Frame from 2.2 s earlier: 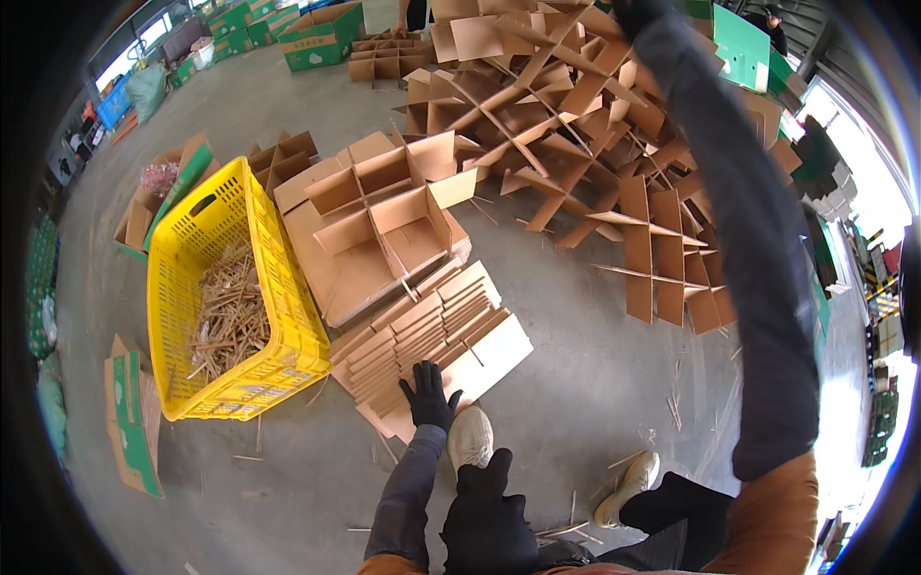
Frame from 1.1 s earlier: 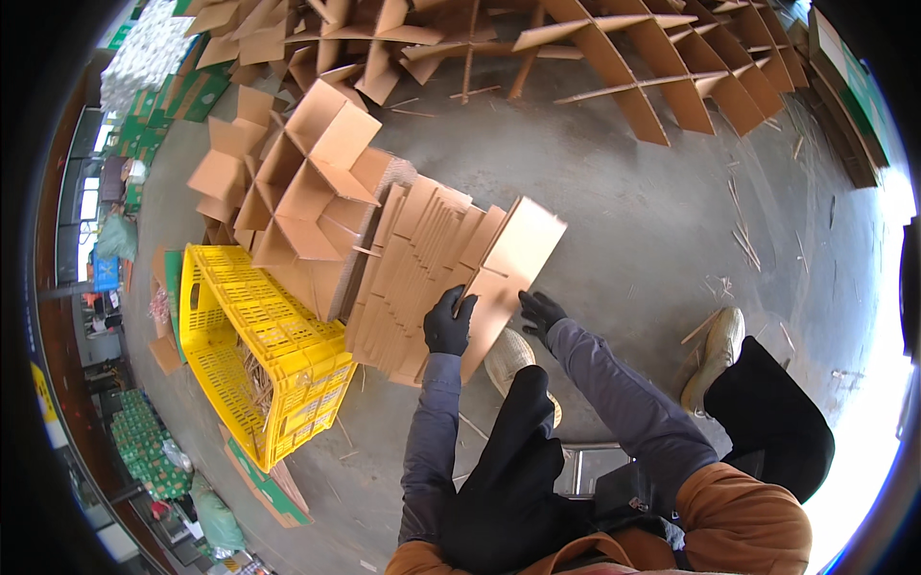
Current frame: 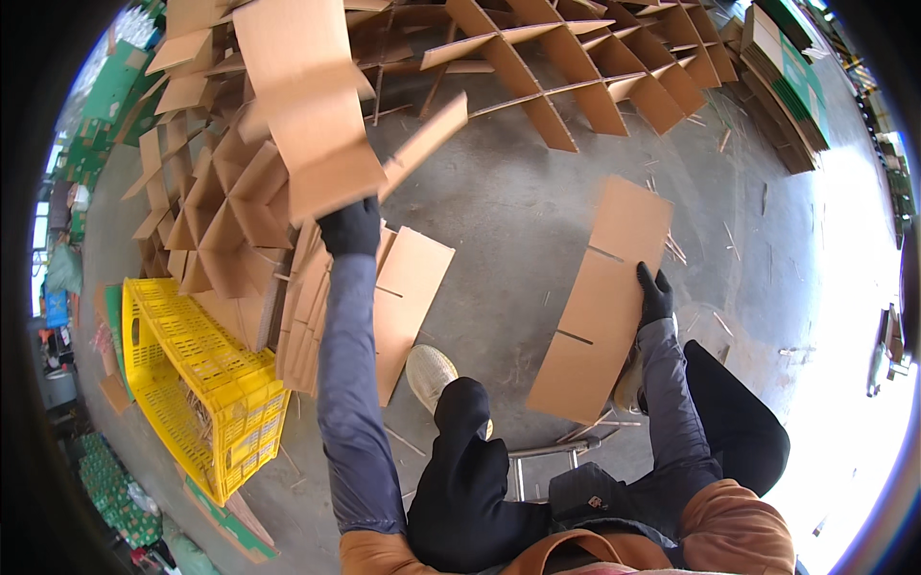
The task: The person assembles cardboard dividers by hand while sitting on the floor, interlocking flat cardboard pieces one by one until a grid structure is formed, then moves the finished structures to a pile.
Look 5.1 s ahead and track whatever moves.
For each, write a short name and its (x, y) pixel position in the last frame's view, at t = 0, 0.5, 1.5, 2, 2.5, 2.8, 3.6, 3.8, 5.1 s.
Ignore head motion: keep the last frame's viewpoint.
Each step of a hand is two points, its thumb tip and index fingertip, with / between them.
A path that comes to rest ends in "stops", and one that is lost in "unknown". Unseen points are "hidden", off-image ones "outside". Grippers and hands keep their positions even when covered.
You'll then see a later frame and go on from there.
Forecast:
slotted cardboard strip: (602, 299) (621, 304) (561, 340) (607, 335) (640, 336) (608, 356) (603, 346) (597, 347) (601, 336)
slotted cardboard strip: (403, 161) (504, 301) (512, 329) (570, 302) (603, 272) (571, 316) (562, 327) (557, 330) (528, 330)
slotted cardboard strip: (403, 309) (403, 309) (403, 309) (406, 308) (478, 343) (521, 376) (561, 394) (548, 391) (537, 402)
slotted cardboard strip: hidden hidden hidden hidden (388, 328) (388, 328) (388, 328) (398, 311) (549, 369)
left hand: (377, 186)/(360, 169) (524, 294)/(522, 286) (533, 331)/(536, 320) (388, 318)/(358, 299) (483, 339)/(488, 324) (537, 376)/(555, 369) (419, 310)/(400, 301) (386, 321)/(363, 309) (527, 388)/(517, 343)
right hand: (639, 267)/(637, 260) (643, 277)/(655, 268) (560, 327)/(573, 287) (594, 364)/(635, 343) (622, 396)/(635, 380) (595, 399)/(607, 395) (595, 401)/(609, 399) (604, 383)/(620, 380) (557, 335)/(578, 330)

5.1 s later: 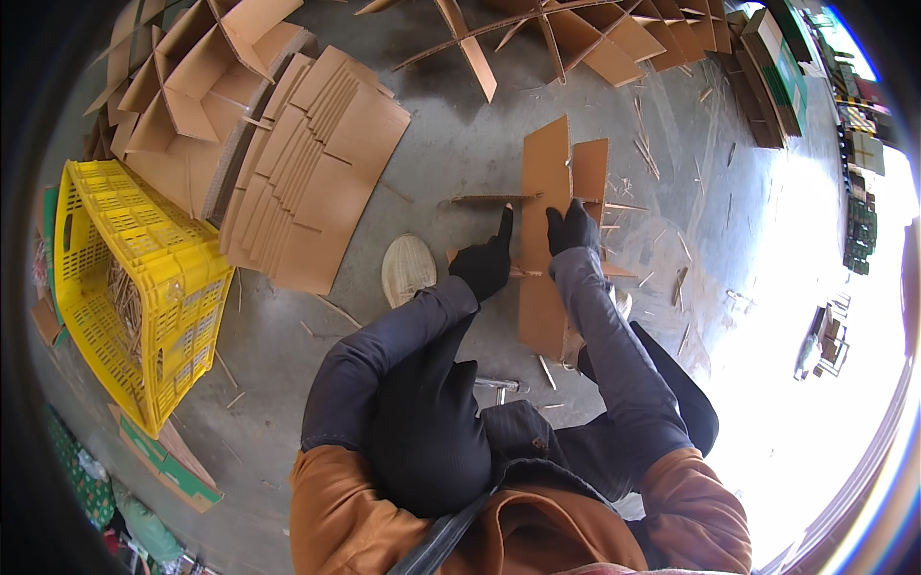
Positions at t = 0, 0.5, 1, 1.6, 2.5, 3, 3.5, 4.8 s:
slotted cardboard strip: (591, 216) (584, 228) (588, 227) (585, 235) hidden hidden hidden hidden
slotted cardboard strip: (518, 200) (524, 201) (521, 196) (548, 212) hidden hidden hidden hidden
slotted cardboard strip: (530, 272) (578, 274) (581, 269) (566, 279) hidden hidden hidden hidden
slotted cardboard strip: (544, 237) (535, 230) (536, 227) (524, 239) hidden hidden hidden hidden
slotted cardboard strip: hidden hidden hidden hidden (345, 225) (360, 221) (477, 174) (570, 250)
slotted cardboard strip: hidden hidden hidden hidden hidden hidden (374, 201) (506, 217)
left hand: (510, 263)/(507, 211) (513, 245)/(509, 201) (513, 243)/(512, 203) (505, 221)/(505, 213) (309, 202)/(274, 187) (371, 202)/(360, 192) (375, 206)/(345, 186) (510, 223)/(521, 215)
right hand: (549, 208)/(567, 208) (537, 222)/(551, 221) (533, 216)/(546, 224) (520, 224)/(532, 236) (440, 158)/(436, 164) (407, 194)/(425, 206) (481, 166)/(488, 147) (574, 226)/(594, 199)

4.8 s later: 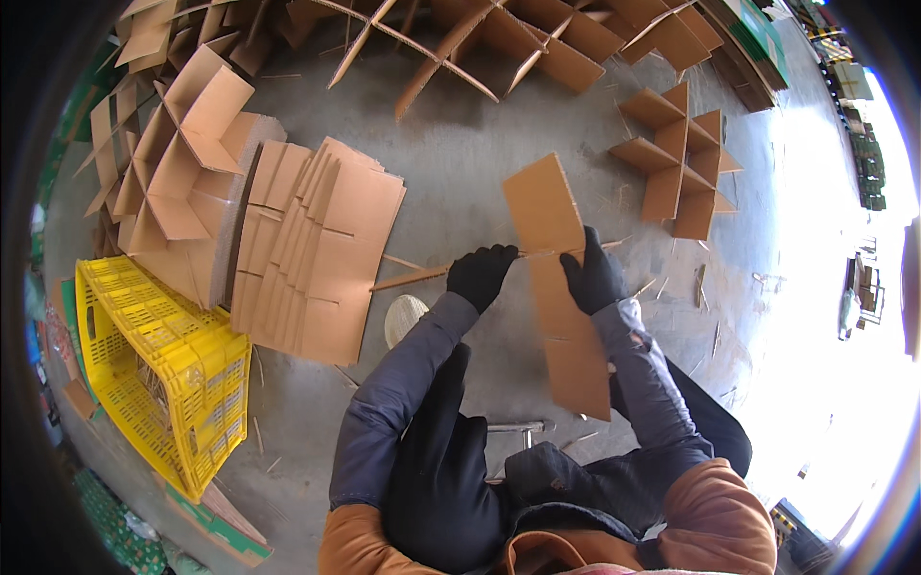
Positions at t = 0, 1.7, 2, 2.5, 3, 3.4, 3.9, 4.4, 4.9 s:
slotted cardboard strip: (561, 285) (617, 255) (596, 234) (564, 249) (559, 241) (585, 254) stops
slotted cardboard strip: (497, 260) (585, 146) (532, 130) (518, 196) (516, 199) (550, 219) (519, 226) (522, 239) (522, 239)
slotted cardboard strip: (353, 266) (396, 256) (474, 279) (512, 285) (519, 284) (554, 305) (554, 305) (528, 313) (530, 316)
slotted cardboard strip: hidden hidden (382, 255) (382, 255) (382, 255) (373, 199) (561, 262) (550, 270) (533, 275)
left hand: (501, 266)/(510, 255) (384, 262)/(360, 242) (524, 281)/(530, 276) (534, 292)/(542, 287) (393, 247)/(362, 233) (356, 248)/(351, 248) (496, 226)/(498, 219) (505, 309)/(507, 303) (507, 326)/(503, 319)
right hand: (563, 258)/(578, 224) (606, 293)/(617, 282) (594, 289)/(614, 278) (552, 300)/(580, 273) (564, 301)/(585, 270) (575, 275)/(605, 241) (568, 236)/(581, 223) (543, 235)/(556, 224) (530, 258)/(547, 250)

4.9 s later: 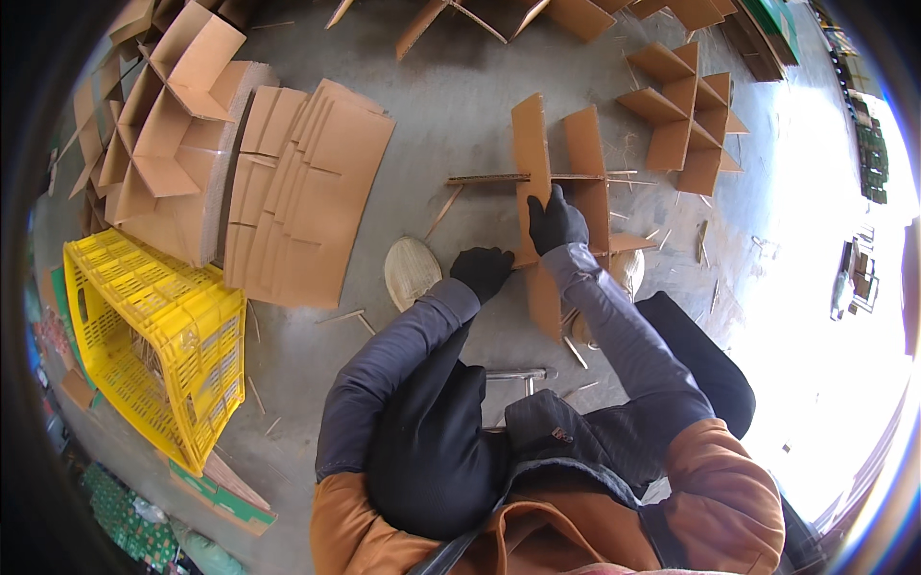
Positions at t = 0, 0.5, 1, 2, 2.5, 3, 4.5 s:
slotted cardboard strip: (590, 208) (584, 211) (568, 202) hidden hidden hidden hidden
slotted cardboard strip: (535, 177) (516, 187) (526, 181) hidden hidden hidden hidden
slotted cardboard strip: (338, 204) (338, 204) (338, 204) (338, 204) (405, 150) (472, 206) (523, 125)
slotted cardboard strip: hidden hidden hidden hidden (344, 197) (386, 249) (446, 97)
slotted cardboard strip: hidden hidden hidden hidden hidden (327, 192) (417, 227)
left hand: (509, 269)/(504, 261) (506, 247)/(493, 171) (491, 194)/(496, 185) (363, 207)/(321, 193) (350, 198)/(317, 184) (429, 214)/(431, 203) (443, 197)/(442, 183)
right hand: (534, 199)/(551, 191) (533, 203)/(549, 200) (526, 203)/(542, 198) (481, 103)/(498, 98) (461, 134)/(470, 123) (483, 186)/(496, 150) (532, 202)/(541, 188)

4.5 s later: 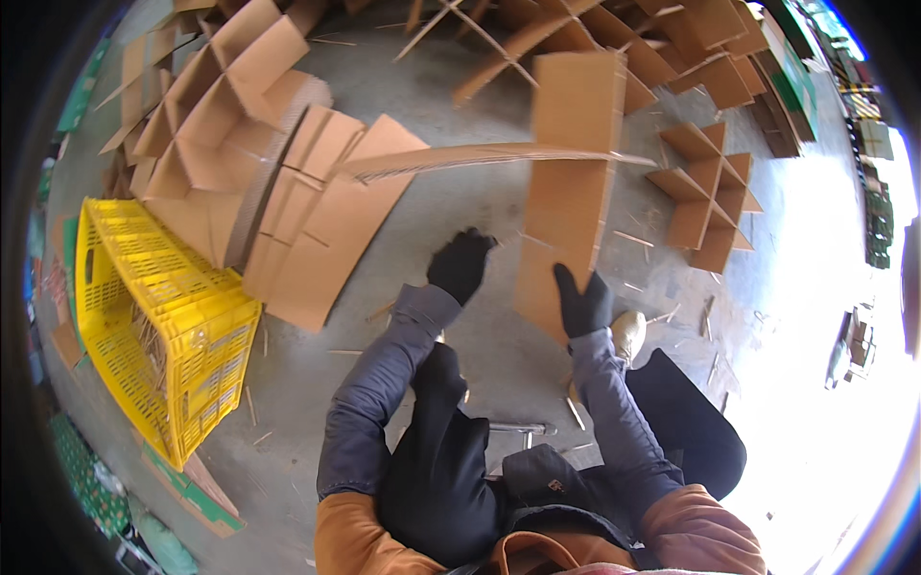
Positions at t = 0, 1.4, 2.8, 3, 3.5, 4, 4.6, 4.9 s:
slotted cardboard strip: (570, 198) (565, 248) (569, 215) (569, 215) (560, 260) (633, 178) hidden hidden
slotted cardboard strip: (497, 155) (521, 238) (500, 247) (505, 249) (502, 240) (584, 175) hidden hidden
slotted cardboard strip: (446, 276) (521, 304) (504, 311) (514, 315) (506, 315) (589, 291) hidden hidden
slotted cardboard strip: (345, 223) (345, 217) (542, 280) (533, 280) (515, 271) (582, 208) hidden hidden
slotted cardboard strip: hidden hidden (325, 242) (325, 242) (325, 242) (325, 242) (346, 252) (369, 239)
left hand: (475, 251)/(476, 237) (331, 235)/(314, 219) (486, 285)/(466, 240) (492, 299)/(473, 253) (494, 297)/(476, 251) (314, 236)/(286, 226) (311, 236)/(294, 236) (312, 229)/(270, 210)
right hand: (563, 271)/(571, 258) (578, 278)/(589, 271) (541, 260)/(558, 245) (518, 244)/(533, 230) (509, 248)/(531, 238) (588, 205)/(616, 180) (386, 247)/(395, 260) (413, 208)/(421, 202)

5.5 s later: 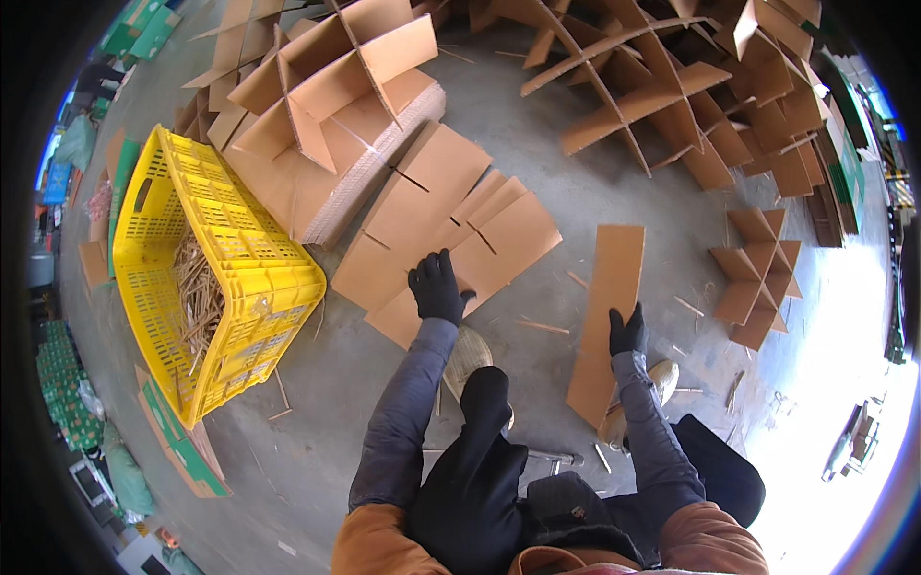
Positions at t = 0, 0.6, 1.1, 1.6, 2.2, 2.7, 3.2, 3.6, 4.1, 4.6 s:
slotted cardboard strip: (607, 323) (583, 322) (608, 328) (661, 273) (619, 291) (635, 271) (635, 271) (635, 271) (620, 266) (623, 264)
slotted cardboard strip: (475, 266) (526, 299) (574, 299) (623, 180) (580, 264) (583, 264) (570, 269) (578, 265) (576, 243) (584, 244)
slotted cardboard strip: (458, 241) (470, 260) (467, 256) (534, 311) (585, 332) (572, 333) (572, 333) (572, 333) (554, 328) (556, 321)
slotted cardboard strip: (446, 233) (458, 245) (458, 245) (458, 245) (458, 245) (512, 202) (597, 312) (575, 298) (569, 287) (567, 283)
left hand: (473, 290)/(448, 250) (528, 307)/(530, 294) (486, 266)/(472, 241) (576, 307)/(583, 299) (554, 280)/(551, 264) (460, 267)/(460, 261) (551, 315)/(555, 270) (552, 309)/(558, 267) (545, 326)/(552, 319) (549, 321)/(562, 314)
right hand: (614, 310)/(636, 301) (579, 316)/(594, 306) (611, 315)/(625, 310) (650, 329)/(668, 321) (618, 360)/(649, 328) (595, 275)/(606, 256) (602, 306)/(616, 298) (577, 292)/(594, 290) (574, 266)/(585, 266) (573, 265)/(585, 267)

